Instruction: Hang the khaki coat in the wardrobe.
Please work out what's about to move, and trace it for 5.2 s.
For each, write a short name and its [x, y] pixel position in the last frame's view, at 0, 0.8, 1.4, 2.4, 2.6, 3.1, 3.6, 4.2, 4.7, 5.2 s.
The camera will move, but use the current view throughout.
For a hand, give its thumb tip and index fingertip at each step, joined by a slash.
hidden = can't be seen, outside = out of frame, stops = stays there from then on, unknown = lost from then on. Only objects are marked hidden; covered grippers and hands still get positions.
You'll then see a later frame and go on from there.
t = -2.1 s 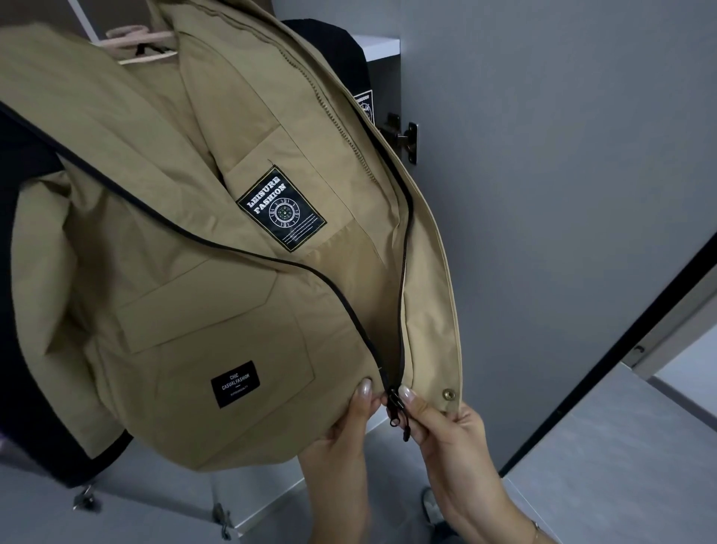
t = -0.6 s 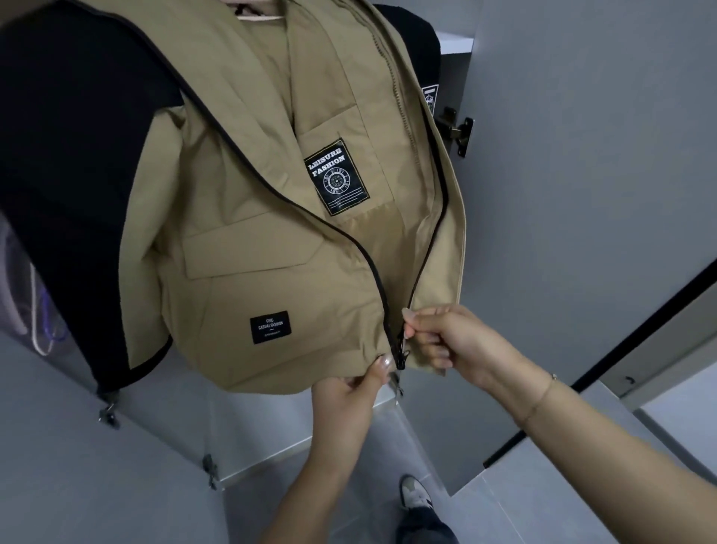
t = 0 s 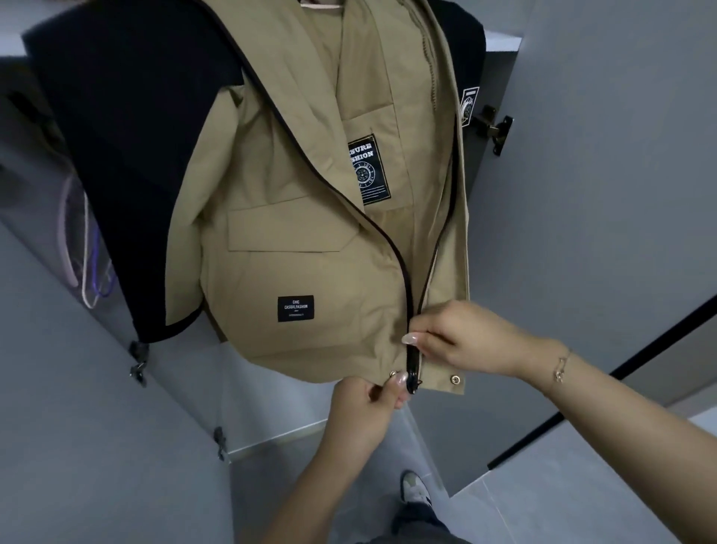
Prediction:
khaki and black coat: [308, 196] [292, 173] [291, 175] [328, 155] [324, 162] [320, 139] [336, 139] [337, 93] [325, 90] [320, 136]
pink plastic hanger: [322, 4] [322, 4] [322, 4] [322, 4] [322, 4] [322, 4] [322, 4] hidden hidden outside
left hand: [400, 371]/[407, 396] [335, 295]/[312, 318] [362, 273]/[341, 289] [400, 171]/[401, 181] [383, 198]/[384, 208] [375, 81]/[366, 91] [363, 44]/[349, 41] outside/[344, 10] outside/[291, 7] [273, 39]/[246, 19]
right hand: [403, 335]/[429, 347] [383, 217]/[407, 232] [370, 156]/[397, 158] [375, 93]/[397, 96] [366, 16]/[381, 20] [342, 5]/[368, 17] outside outside outside outside/[357, 2]

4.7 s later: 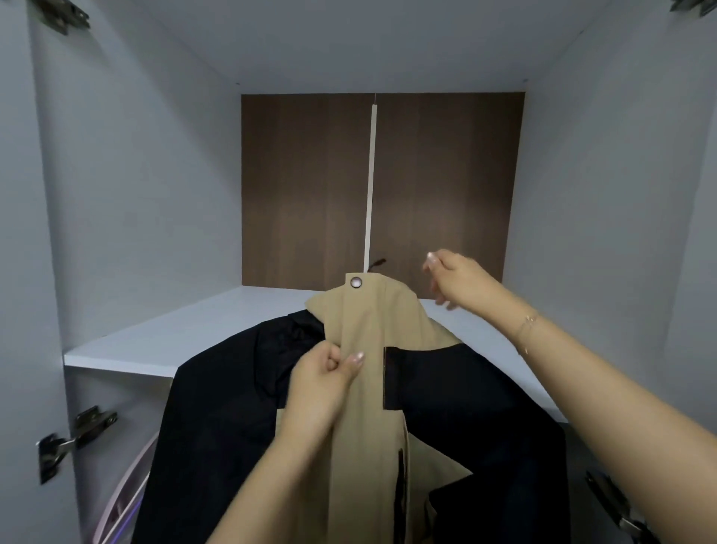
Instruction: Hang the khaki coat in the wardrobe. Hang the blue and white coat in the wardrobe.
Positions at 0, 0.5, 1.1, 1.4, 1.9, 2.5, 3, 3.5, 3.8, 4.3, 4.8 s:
khaki and black coat: [364, 443] [341, 503] outside outside outside outside outside outside hidden hidden hidden
pink plastic hanger: hidden [374, 306] outside outside outside [518, 443] [521, 447] [501, 508] hidden hidden hidden
left hand: [360, 350]/[341, 373] [315, 399]/[291, 387] [220, 541]/outside outside outside outside/[498, 512] [497, 535]/[499, 503] outside unknown
right hand: [427, 250]/[424, 273] [392, 333]/[416, 362] outside outside outside [524, 471]/[531, 489] [515, 505]/[525, 494] outside unknown

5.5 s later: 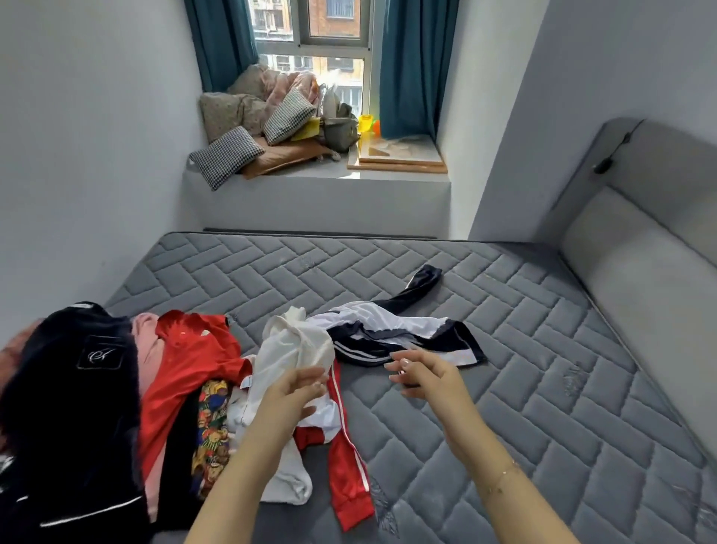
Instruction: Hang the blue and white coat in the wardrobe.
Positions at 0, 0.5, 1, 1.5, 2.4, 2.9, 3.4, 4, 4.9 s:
blue and white jacket: [392, 331] [392, 331] [379, 335] [385, 359] [358, 435] [187, 487] outside outside hidden
left hand: [319, 388]/[326, 372] [333, 367]/[306, 338] [325, 379]/[301, 354] [324, 385]/[306, 358] [312, 399]/[340, 397] outside outside outside unknown
right hand: [403, 364]/[391, 358] [363, 343]/[359, 333] [341, 351]/[338, 334] [356, 371]/[354, 371] [347, 362]/[330, 367] [189, 369]/[182, 401] outside outside outside

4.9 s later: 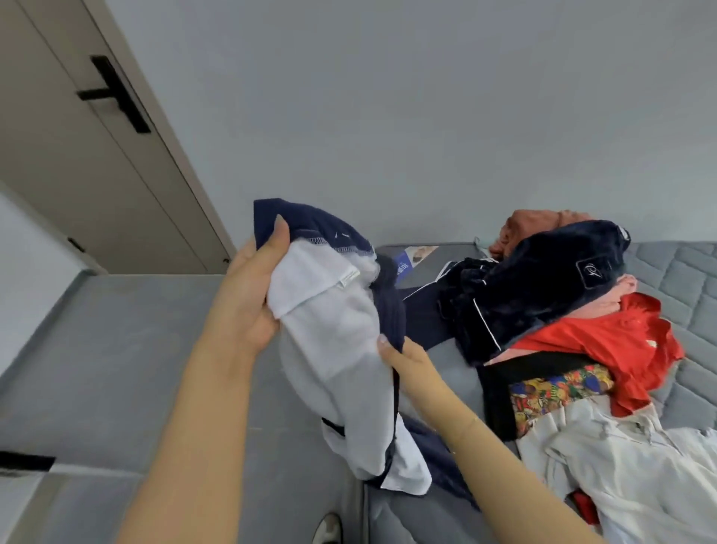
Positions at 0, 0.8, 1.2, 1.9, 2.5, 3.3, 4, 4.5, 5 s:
blue and white jacket: [342, 342] [468, 427] [469, 426] [416, 437] [192, 481] outside outside hidden hidden
left hand: [286, 216]/[311, 217] [382, 405]/[386, 399] [343, 433]/[349, 429] [349, 396]/[363, 395] [137, 429]/[149, 436] outside unknown
right hand: [371, 341]/[364, 346] [473, 435]/[472, 424] [384, 430]/[371, 409] [358, 417]/[381, 425] [216, 383]/[231, 400] outside outside outside outside

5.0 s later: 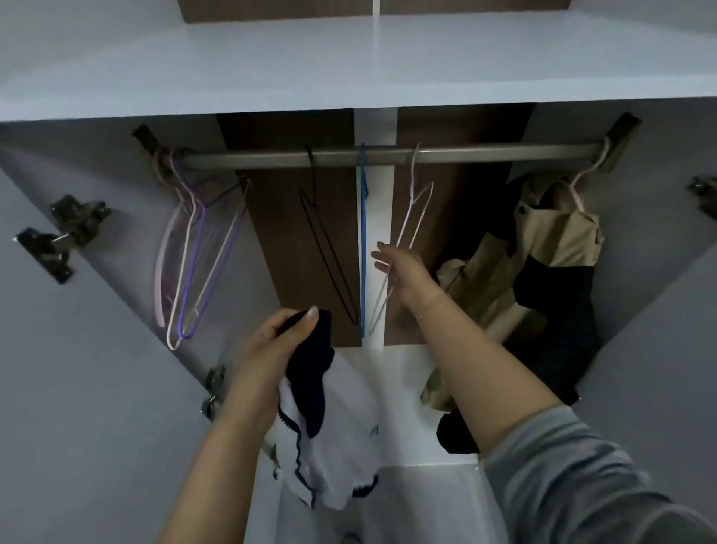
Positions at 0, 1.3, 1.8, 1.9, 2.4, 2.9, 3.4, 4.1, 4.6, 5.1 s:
blue and white jacket: [327, 415] outside outside outside outside outside outside outside outside outside
white wire hanger: [406, 230] outside outside outside outside outside [234, 497] outside outside outside
left hand: [321, 312]/[323, 323] [364, 448]/[373, 445] [347, 536]/[353, 514] outside outside outside outside outside outside outside
right hand: [374, 247]/[381, 250] outside outside outside outside outside outside outside outside outside

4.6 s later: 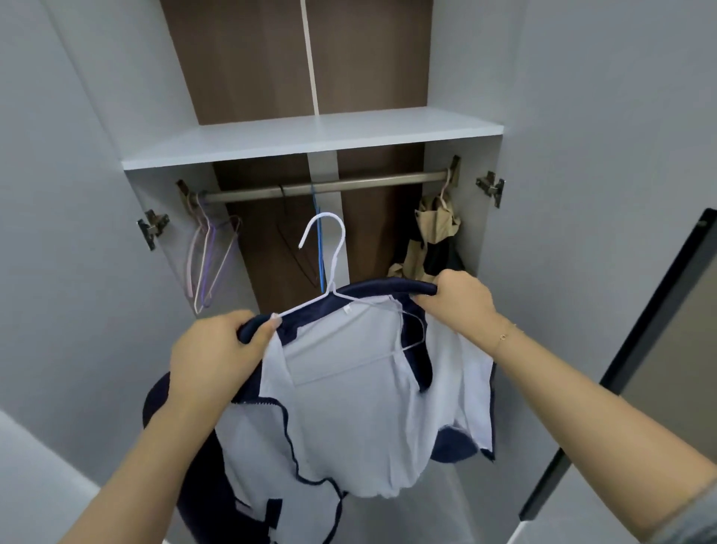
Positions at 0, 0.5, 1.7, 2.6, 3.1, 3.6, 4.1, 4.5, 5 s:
blue and white jacket: [336, 409] [317, 423] [348, 182] [346, 173] [357, 170] [354, 181] stops
white wire hanger: [336, 322] [332, 307] [340, 93] [334, 123] [331, 106] [326, 111] stops
left hand: [273, 314]/[253, 345] [254, 294]/[255, 300] [298, 80]/[301, 95] [313, 115]/[308, 120] [314, 93]/[316, 91] [333, 155]/[342, 149] [349, 280]/[347, 278] [344, 254]/[337, 256] [371, 268]/[370, 261]
right hand: [413, 290]/[434, 303] [373, 296]/[377, 310] [371, 69]/[373, 84] [349, 112]/[355, 114] [351, 91]/[347, 96] [383, 157]/[372, 162] [388, 270]/[386, 266] [370, 265]/[370, 271] [384, 275]/[386, 283]

